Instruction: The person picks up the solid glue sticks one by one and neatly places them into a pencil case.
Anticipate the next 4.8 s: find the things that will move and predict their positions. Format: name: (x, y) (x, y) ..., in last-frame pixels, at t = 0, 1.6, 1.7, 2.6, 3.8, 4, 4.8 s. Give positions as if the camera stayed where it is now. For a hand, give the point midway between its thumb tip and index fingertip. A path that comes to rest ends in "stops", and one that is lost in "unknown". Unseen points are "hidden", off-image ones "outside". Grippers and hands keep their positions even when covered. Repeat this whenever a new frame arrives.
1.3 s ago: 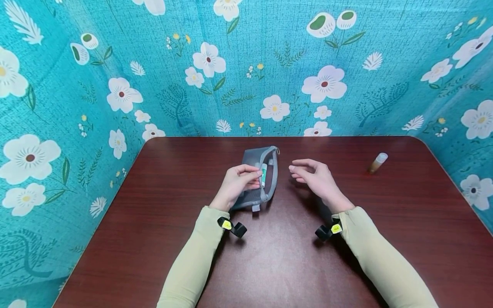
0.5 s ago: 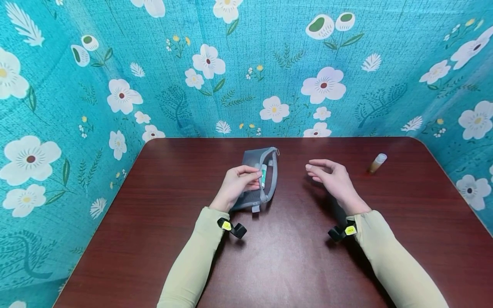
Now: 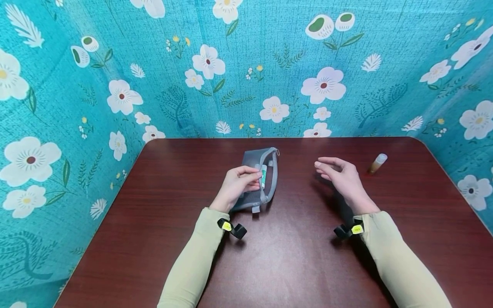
right hand: (323, 160) (384, 137) (385, 136) (393, 142) (380, 159) (380, 160) (378, 164)

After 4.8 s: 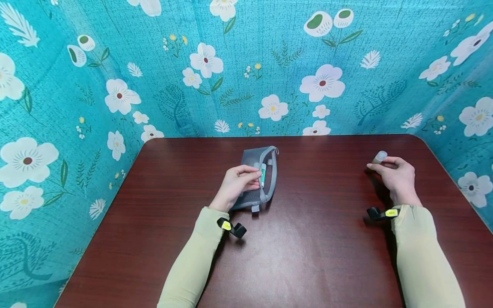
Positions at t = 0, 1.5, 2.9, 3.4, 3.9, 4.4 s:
glue stick with translucent white cap: (377, 161) (373, 154) (365, 143) (353, 143) (327, 148) (308, 154)
right hand: (378, 162) (376, 153) (369, 143) (357, 140) (333, 143) (313, 148)

